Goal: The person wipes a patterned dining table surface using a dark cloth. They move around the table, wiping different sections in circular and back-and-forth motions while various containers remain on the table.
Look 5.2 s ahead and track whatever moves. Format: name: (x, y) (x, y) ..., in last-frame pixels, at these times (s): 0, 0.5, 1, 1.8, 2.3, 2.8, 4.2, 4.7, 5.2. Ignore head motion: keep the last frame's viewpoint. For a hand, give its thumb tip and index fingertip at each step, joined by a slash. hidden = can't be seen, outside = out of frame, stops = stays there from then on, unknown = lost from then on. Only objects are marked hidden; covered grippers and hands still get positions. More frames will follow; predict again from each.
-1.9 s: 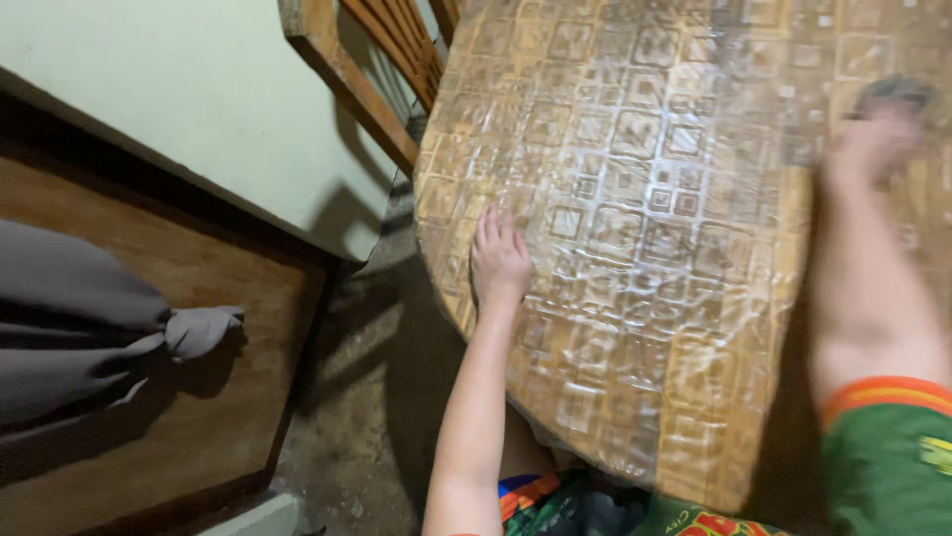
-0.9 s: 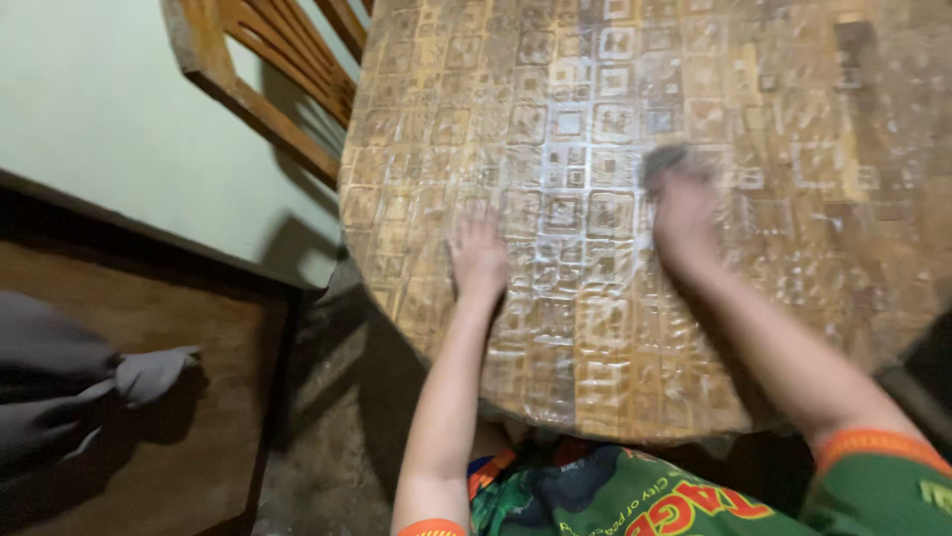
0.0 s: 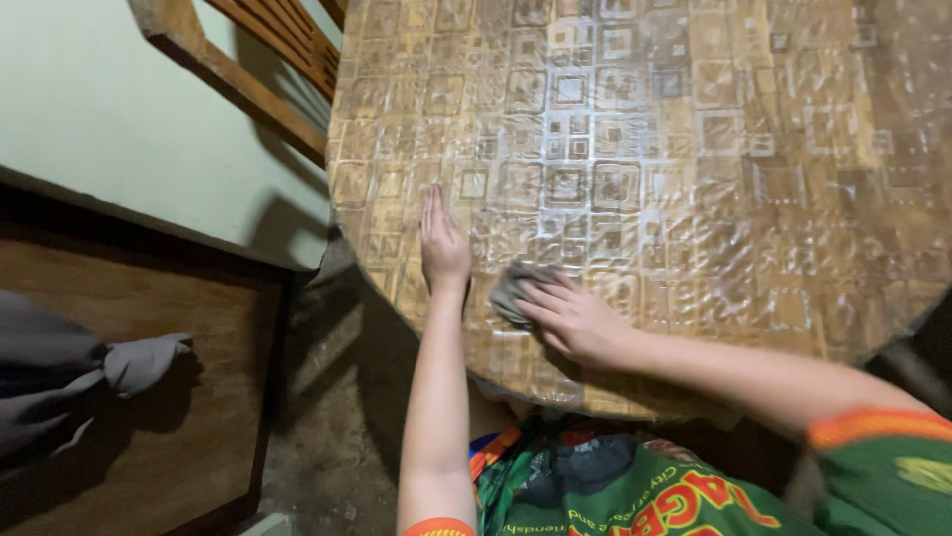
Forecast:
dark gray cloth: (524, 293) (480, 221) (403, 173) (467, 189) (462, 185) (442, 181) (587, 181) (559, 183) (469, 227)
left hand: (445, 214)/(433, 186) (440, 216)/(424, 188) (432, 221)/(404, 201) (420, 215)/(393, 195) (419, 211)/(388, 190) (433, 213)/(412, 186) (543, 203)/(554, 168) (527, 201)/(521, 168) (410, 221)/(398, 193)
right hand: (551, 307)/(527, 291) (496, 246)/(486, 233) (411, 192)/(396, 172) (487, 214)/(476, 192) (479, 211)/(470, 188) (455, 209)/(446, 184) (600, 209)/(589, 183) (552, 227)/(543, 193) (481, 239)/(471, 234)

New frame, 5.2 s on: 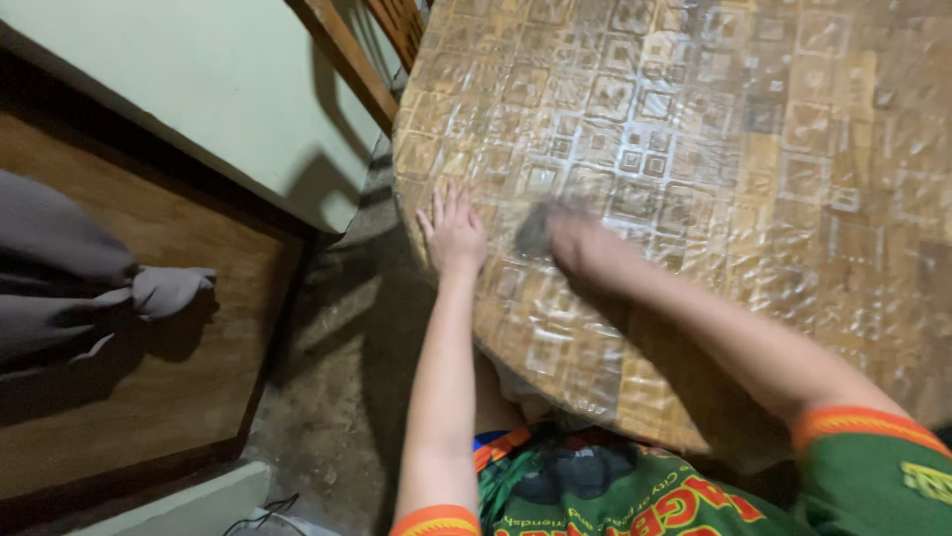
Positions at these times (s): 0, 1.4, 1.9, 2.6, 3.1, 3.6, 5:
dark gray cloth: (544, 231) (518, 325) (555, 383) (652, 381) (936, 316) outside (947, 378)
left hand: (473, 211)/(466, 181) (460, 255)/(443, 222) (569, 251)/(568, 218) (616, 297)/(612, 262) (619, 307)/(614, 271) (619, 323)/(611, 287) (763, 367)/(766, 328)
right hand: (556, 245)/(543, 238) (539, 343)/(529, 322) (544, 413)/(537, 387) (644, 411)/(637, 378) (902, 332)/(895, 323) outside (915, 404)/outside

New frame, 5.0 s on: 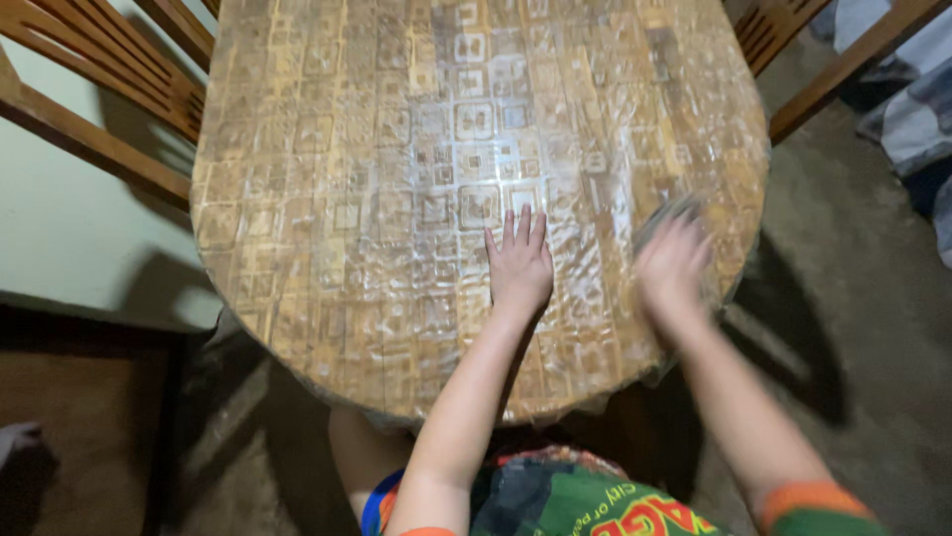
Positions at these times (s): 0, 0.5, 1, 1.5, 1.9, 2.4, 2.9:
dark gray cloth: (669, 223) (735, 176) (692, 153) (706, 149) (588, 200) (516, 190) (591, 122)
left hand: (544, 246)/(539, 213) (545, 241)/(538, 205) (538, 240)/(531, 207) (538, 244)/(533, 211) (531, 241)/(527, 206) (510, 235)/(494, 191) (503, 225)/(475, 188)
right hand: (657, 250)/(676, 221) (705, 195)/(727, 170) (673, 168)/(686, 151) (671, 148)/(674, 141) (602, 210)/(601, 198) (522, 213)/(521, 195) (579, 136)/(584, 136)

